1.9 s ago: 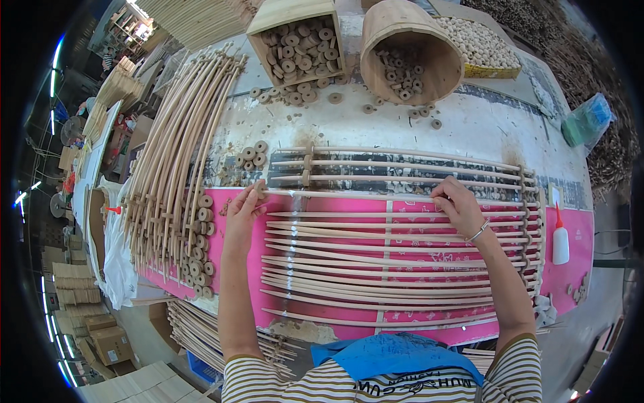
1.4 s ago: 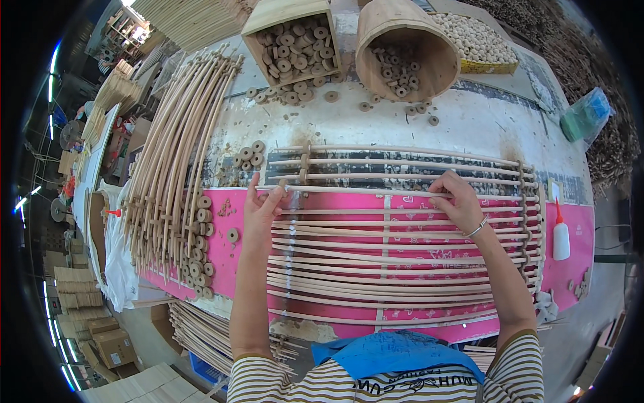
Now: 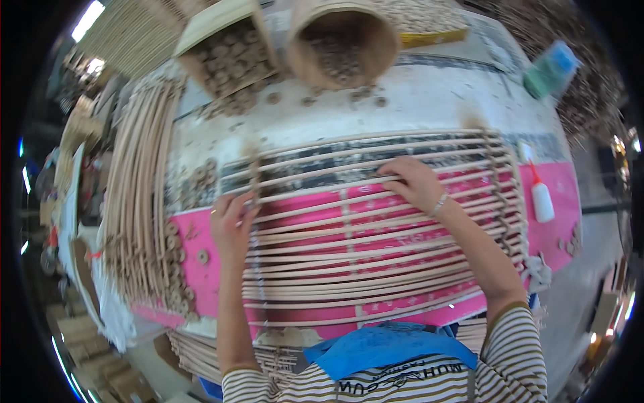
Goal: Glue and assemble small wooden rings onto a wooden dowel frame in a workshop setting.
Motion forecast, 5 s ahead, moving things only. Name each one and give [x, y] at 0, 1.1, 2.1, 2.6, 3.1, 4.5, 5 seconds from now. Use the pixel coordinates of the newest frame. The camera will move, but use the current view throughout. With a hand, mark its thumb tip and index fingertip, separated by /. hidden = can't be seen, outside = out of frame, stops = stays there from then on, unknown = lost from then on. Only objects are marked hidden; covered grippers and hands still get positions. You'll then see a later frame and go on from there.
long pointed wooden dowel: [359, 183] [361, 141] stops
long pointed wooden dowel: [362, 198] [362, 198] [361, 199] [356, 194] [353, 189] [358, 181] [354, 183]
small wooden ring: [255, 200] [267, 155] stops
small wooden ring: hidden hidden [204, 197] [212, 220] [215, 223] [252, 204] [250, 205]
left hand: [253, 213]/[248, 198] [198, 185]/[186, 166] [206, 203]/[204, 192] [208, 222]/[212, 213] [207, 224]/[212, 212] [250, 220]/[242, 198] [253, 212]/[247, 200]
right hand: [384, 184]/[384, 176] [400, 144]/[401, 138] [393, 198]/[392, 185] [398, 191]/[398, 182] [397, 187]/[396, 177] [390, 178]/[392, 175] [388, 178]/[392, 175]

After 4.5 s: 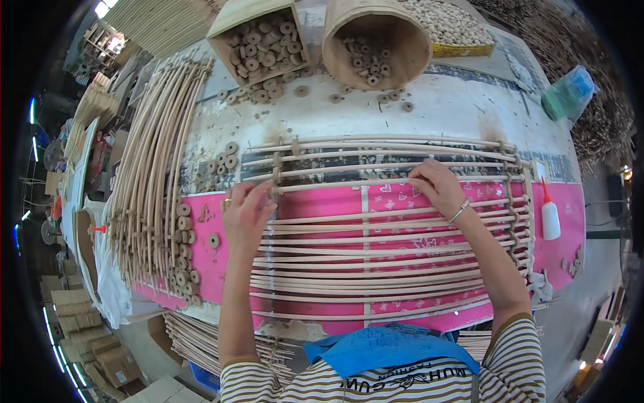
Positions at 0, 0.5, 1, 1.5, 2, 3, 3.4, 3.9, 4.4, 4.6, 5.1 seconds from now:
long pointed wooden dowel: [381, 214] [381, 214] [381, 214] [380, 213] [374, 210] [374, 211] [367, 204] [378, 197] stops
small wooden ring: hidden hidden [224, 163] [221, 179] [220, 217] [234, 215] [250, 211] [252, 207] [266, 205] [265, 211] [272, 208]
left hand: [269, 207]/[264, 185] [273, 200]/[269, 187] [230, 169]/[225, 158] [224, 185]/[221, 177] [221, 219]/[222, 210] [228, 216]/[236, 209] [244, 211]/[253, 207] [237, 210]/[244, 204] [252, 217]/[239, 202] [266, 220]/[259, 198] [273, 217]/[270, 201]
right hand: [412, 182]/[415, 179] [411, 182]/[414, 179] [410, 207]/[412, 200] [406, 215]/[407, 208] [404, 228]/[408, 219] [406, 217]/[408, 209] [402, 207]/[407, 200] [389, 197]/[394, 193] [402, 196]/[403, 192] [400, 197]/[402, 192] [400, 201]/[405, 193]

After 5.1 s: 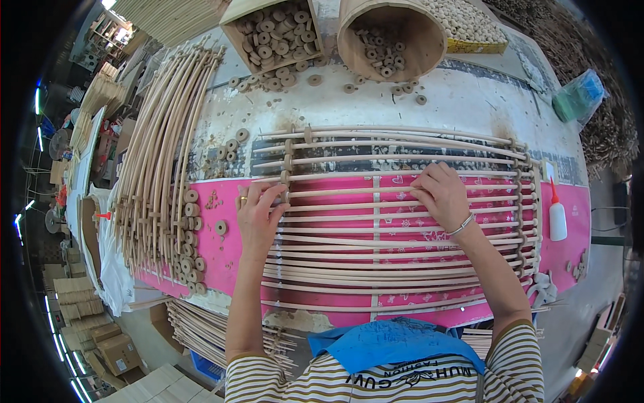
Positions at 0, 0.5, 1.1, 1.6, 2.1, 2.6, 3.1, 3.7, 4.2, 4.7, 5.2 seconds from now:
long pointed wooden dowel: [390, 189] [392, 190] [392, 190] [392, 190] [392, 190] [392, 190] [392, 190] [392, 190] [392, 190] [393, 190] [401, 167]
long pointed wooden dowel: [390, 204] [390, 205] [383, 204] [380, 190] [381, 194] [391, 196] [388, 197] [389, 201] [391, 204] [393, 190] [393, 190]
small wooden ring: [285, 195] [284, 196] [284, 196] [284, 196] [284, 196] [284, 196] [284, 196] [284, 196] [284, 196] [278, 199] [306, 168]
small wooden ring: hidden hidden [241, 137] [229, 182] [244, 196] [272, 194] [263, 201] [278, 209] [283, 212] [284, 198] [284, 198]
left hand: [284, 205]/[282, 189] [225, 169]/[220, 152] [244, 145]/[242, 127] [222, 182]/[230, 174] [237, 195]/[239, 182] [266, 195]/[229, 178] [257, 201]/[227, 181] [278, 218]/[271, 197] [282, 223]/[278, 203] [270, 213]/[254, 186] [223, 164]/[212, 146]
right hand: [413, 194]/[417, 186] [412, 209]/[411, 200] [415, 207]/[417, 201] [418, 195]/[418, 188] [414, 197]/[415, 190] [416, 199]/[417, 192] [399, 201]/[402, 195] [411, 202]/[413, 197] [411, 205]/[413, 197] [421, 196]/[422, 189] [431, 171]/[433, 167]

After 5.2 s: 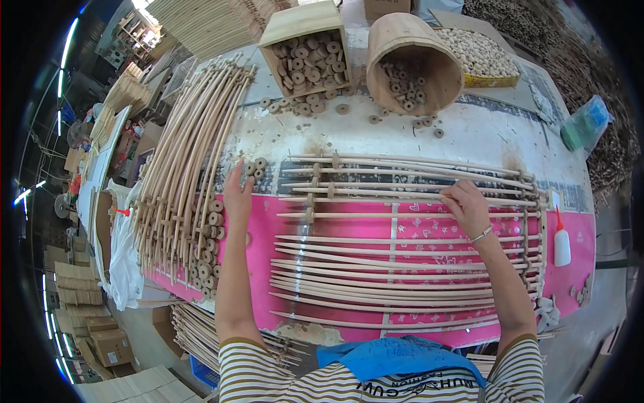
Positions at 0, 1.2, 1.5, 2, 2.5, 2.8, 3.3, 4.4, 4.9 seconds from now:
long pointed wooden dowel: [409, 215] [409, 215] [409, 215] [409, 215] [409, 215] [409, 215] [409, 215] [416, 183] [418, 182]
long pointed wooden dowel: [406, 241] [402, 236] [400, 236] [403, 236] [409, 233] [404, 233] [406, 233] [410, 214] [410, 214]
small wooden ring: [309, 216] [309, 216] [309, 216] [309, 216] [309, 216] [309, 216] [309, 216] [328, 176] [328, 174]
small wooden ring: hidden [267, 230] [287, 232] [285, 231] [300, 229] [301, 232] [304, 232] [309, 215] [309, 215]
left hand: [249, 179]/[240, 160] [259, 231]/[262, 220] [282, 231]/[258, 211] [279, 230]/[251, 208] [291, 234]/[278, 213] [298, 241]/[295, 222] [304, 242]/[301, 224] [257, 175]/[248, 154] [253, 176]/[252, 165]
right hand: [445, 199]/[446, 195] [432, 240]/[432, 233] [430, 239]/[430, 232] [416, 241]/[421, 233] [428, 237]/[433, 231] [426, 236]/[431, 230] [425, 235]/[429, 230] [445, 189]/[447, 184] [435, 236]/[435, 228]

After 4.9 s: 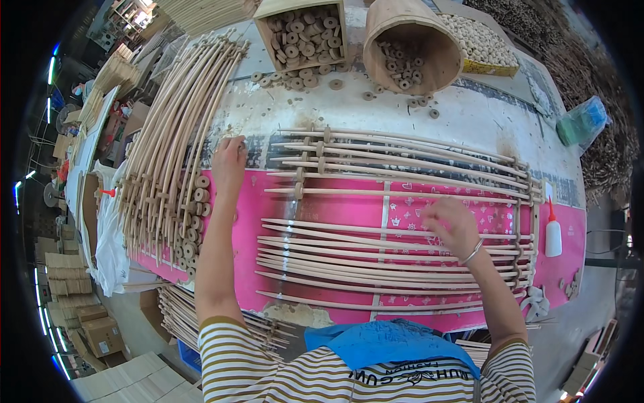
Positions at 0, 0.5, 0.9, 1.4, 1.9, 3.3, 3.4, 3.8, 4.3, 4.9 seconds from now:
long pointed wooden dowel: [399, 232] [399, 224] [398, 224] [405, 222] [395, 213] [399, 213] [399, 213] [403, 196] [401, 209] [401, 209]
small wooden ring: [298, 190] [298, 190] [298, 190] [298, 190] [298, 190] [298, 190] [298, 190] [300, 189] [316, 183] [318, 190]
small wooden ring: [241, 147] [249, 204] [258, 205] [289, 203] [272, 203] [291, 206] [291, 206] [300, 195] [298, 207] [298, 207]
left hand: [242, 152]/[241, 141] [245, 208]/[244, 195] [251, 207]/[248, 192] [283, 207]/[256, 182] [280, 204]/[255, 180] [292, 218]/[289, 203] [292, 218]/[290, 202] [253, 197]/[237, 174] [210, 196]/[207, 183] [243, 223]/[238, 211]
right hand: [429, 219]/[429, 210] [423, 230]/[424, 224] [422, 229]/[424, 224] [420, 227]/[424, 221] [412, 218]/[416, 212] [415, 218]/[420, 212] [416, 217]/[420, 211] [439, 201]/[440, 195] [441, 195]/[443, 190] [419, 248]/[423, 239]

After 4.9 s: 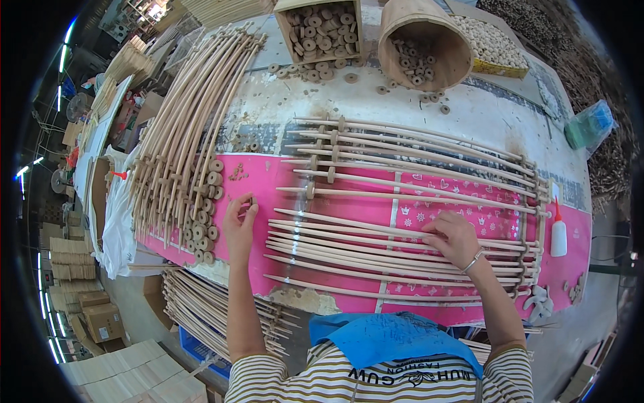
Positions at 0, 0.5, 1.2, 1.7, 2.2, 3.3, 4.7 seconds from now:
long pointed wooden dowel: [406, 233] [402, 228] [403, 218] [402, 218] [407, 217] [406, 215] [397, 216]
small wooden ring: [253, 203] [262, 209] [265, 209] [274, 209] [305, 204] [307, 208] hidden
left hand: [255, 208]/[250, 196] [257, 203]/[258, 194] [257, 206]/[262, 197] [266, 203]/[258, 188] [293, 203]/[267, 180] [296, 217]/[297, 198] [348, 226]/[358, 202]
right hand: [426, 237]/[430, 230] [428, 234]/[432, 228] [432, 224]/[434, 217] [429, 224]/[431, 217] [423, 222]/[427, 216] [425, 221]/[429, 215] [413, 221]/[417, 214]

